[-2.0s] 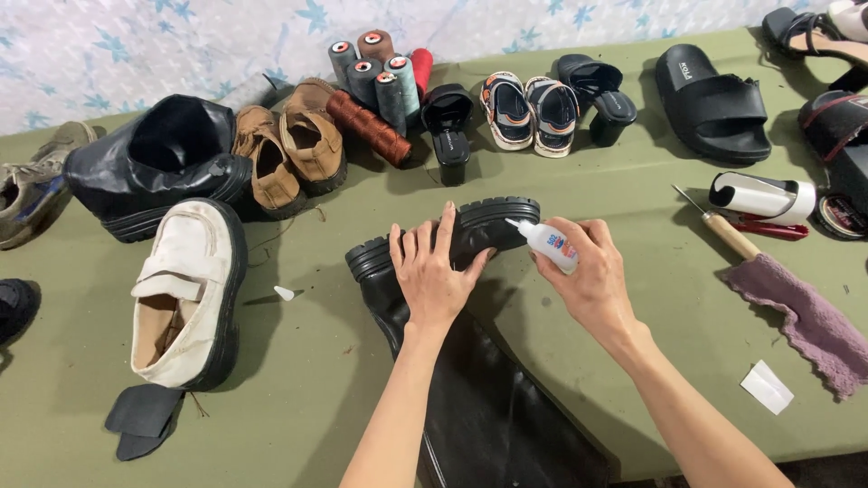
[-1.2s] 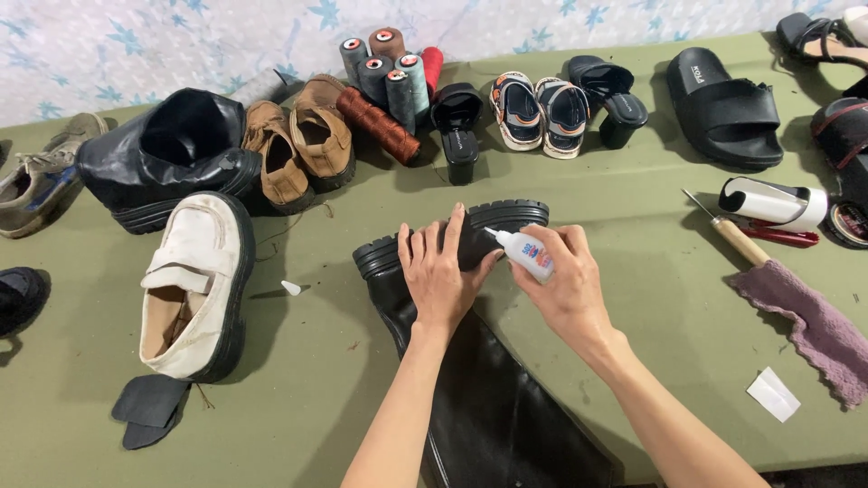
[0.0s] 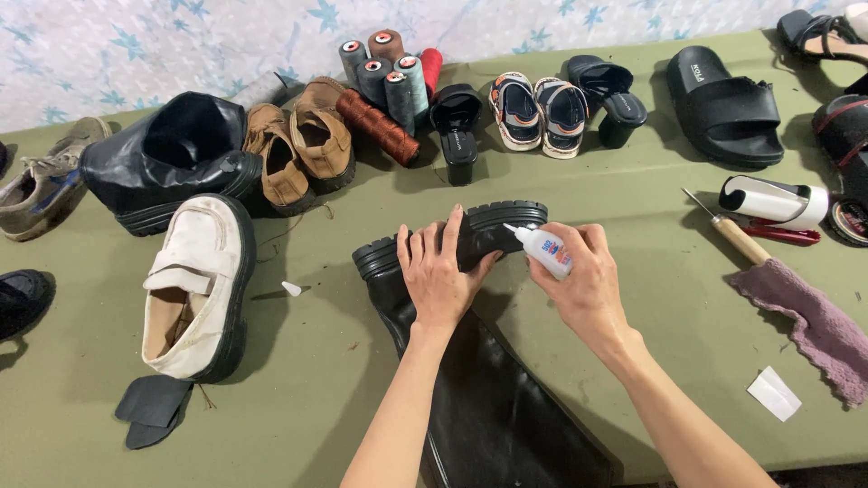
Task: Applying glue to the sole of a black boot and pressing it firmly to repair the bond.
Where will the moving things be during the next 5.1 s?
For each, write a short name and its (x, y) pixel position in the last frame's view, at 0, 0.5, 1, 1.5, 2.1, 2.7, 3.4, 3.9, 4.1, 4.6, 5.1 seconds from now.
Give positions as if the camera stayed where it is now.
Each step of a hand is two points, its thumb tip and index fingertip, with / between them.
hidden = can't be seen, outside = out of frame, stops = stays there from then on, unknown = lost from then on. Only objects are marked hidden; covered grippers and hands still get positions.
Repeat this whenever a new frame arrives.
small white glue bottle: (545, 249) (558, 248) (571, 250) (571, 248) (567, 247) (565, 245) stops
right hand: (532, 262)/(544, 229) (545, 260)/(557, 229) (556, 260)/(571, 230) (556, 260)/(568, 229) (557, 261)/(567, 228) (557, 258)/(565, 224) (553, 258)/(565, 228) (555, 254)/(562, 223) stops

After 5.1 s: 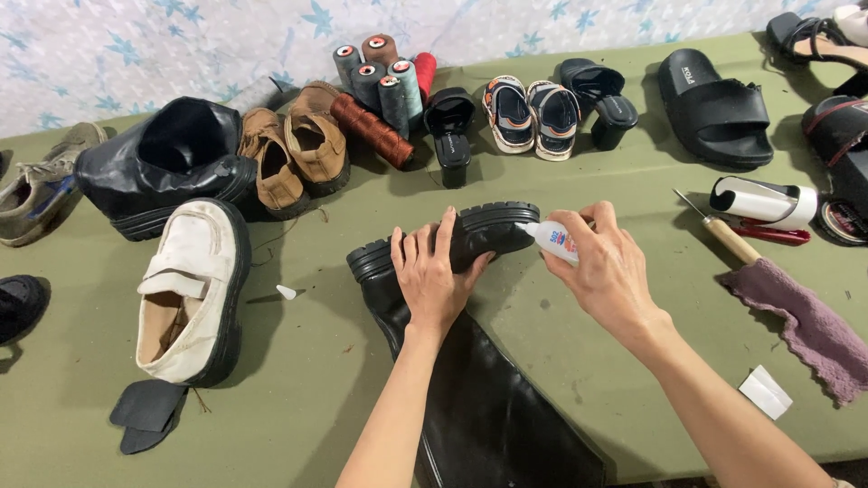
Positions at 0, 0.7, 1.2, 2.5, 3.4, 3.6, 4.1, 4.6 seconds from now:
small white glue bottle: (557, 241) (571, 246) (566, 243) (544, 254) (520, 260) (513, 257) stops
right hand: (550, 254)/(553, 221) (558, 261)/(565, 227) (557, 259)/(562, 224) (533, 269)/(547, 241) (510, 274)/(519, 243) (504, 270)/(512, 239) stops

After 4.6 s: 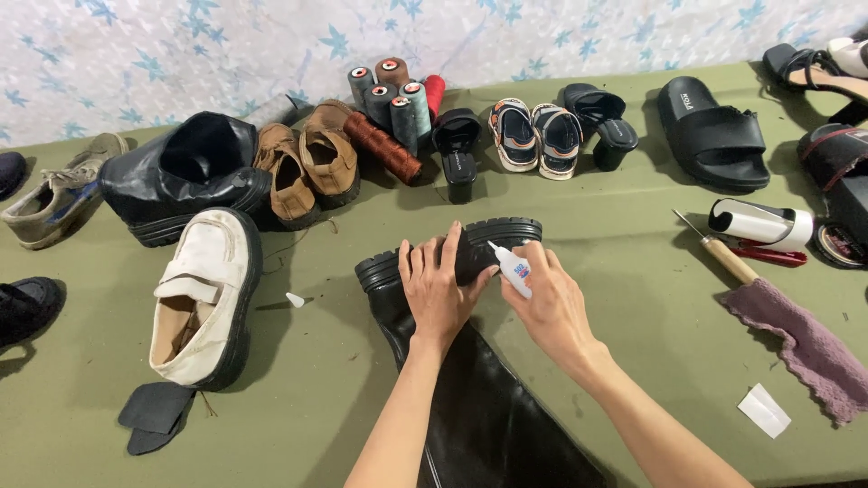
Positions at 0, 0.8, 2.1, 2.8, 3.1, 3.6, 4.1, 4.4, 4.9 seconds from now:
small white glue bottle: (514, 270) (523, 266) (534, 261) (537, 252) (541, 254) (550, 254) (546, 253) (553, 253) (569, 260)
right hand: (507, 280)/(516, 255) (516, 275)/(527, 250) (522, 274)/(530, 246) (527, 268)/(532, 240) (529, 270)/(536, 244) (537, 267)/(545, 242) (529, 269)/(543, 242) (540, 270)/(549, 244) (554, 272)/(559, 247)

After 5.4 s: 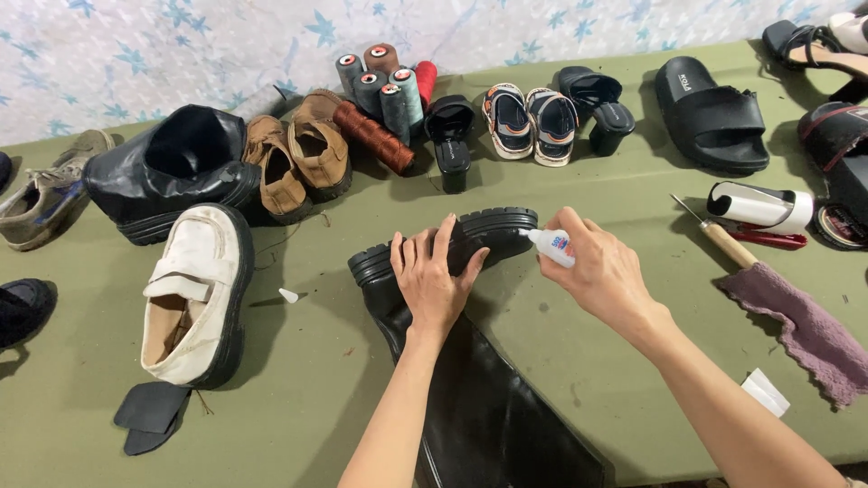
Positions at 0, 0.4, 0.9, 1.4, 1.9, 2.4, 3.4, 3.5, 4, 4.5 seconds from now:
small white glue bottle: (552, 245) (548, 242) (567, 258) (559, 249) (546, 240) (543, 238) (557, 242) (553, 242) (539, 237) (535, 238)
right hand: (537, 257)/(551, 235) (535, 256)/(549, 231) (564, 255)/(564, 246) (543, 259)/(548, 235) (527, 253)/(547, 231) (531, 249)/(544, 226) (547, 253)/(552, 234) (537, 257)/(546, 232) (529, 250)/(539, 225) (531, 251)/(533, 226)

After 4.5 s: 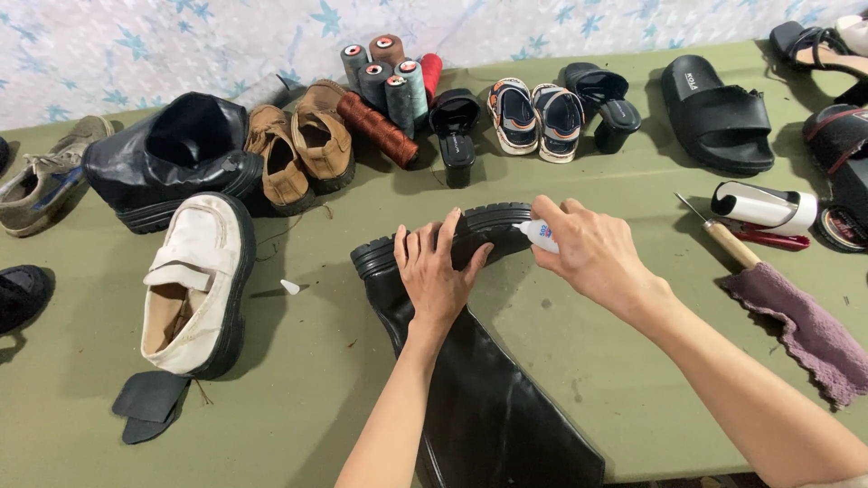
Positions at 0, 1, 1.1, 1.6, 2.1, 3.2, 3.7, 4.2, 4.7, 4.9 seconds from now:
small white glue bottle: (541, 235) (538, 239) (536, 239) (544, 235) (532, 245) (515, 244) (613, 232) (685, 178) (665, 183) (665, 184)
right hand: (537, 247)/(539, 222) (523, 252)/(537, 225) (522, 251)/(537, 226) (531, 250)/(541, 223) (518, 264)/(524, 233) (505, 256)/(515, 232) (603, 237)/(618, 223) (661, 181)/(703, 171) (638, 189)/(688, 170) (639, 205)/(705, 185)

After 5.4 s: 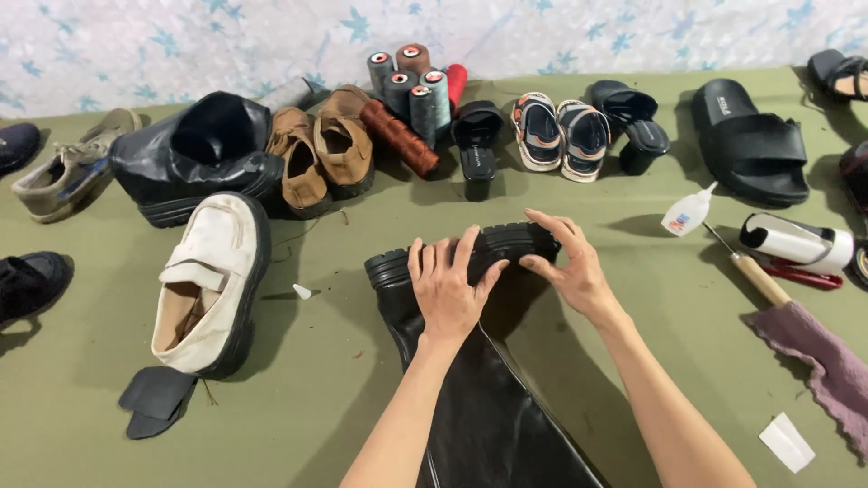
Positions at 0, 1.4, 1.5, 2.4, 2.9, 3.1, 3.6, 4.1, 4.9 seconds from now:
left hand: (506, 262)/(474, 231) (514, 285)/(500, 248) (514, 284)/(501, 247) (521, 285)/(503, 247) (521, 280)/(505, 249) (522, 277)/(505, 247) (521, 268)/(501, 240) (523, 266)/(502, 239) (527, 273)/(501, 246)
right hand: (520, 260)/(528, 212) (530, 283)/(544, 246) (529, 282)/(540, 248) (532, 279)/(538, 254) (534, 275)/(538, 250) (533, 272)/(538, 248) (532, 262)/(535, 239) (533, 258)/(534, 237) (526, 281)/(537, 244)

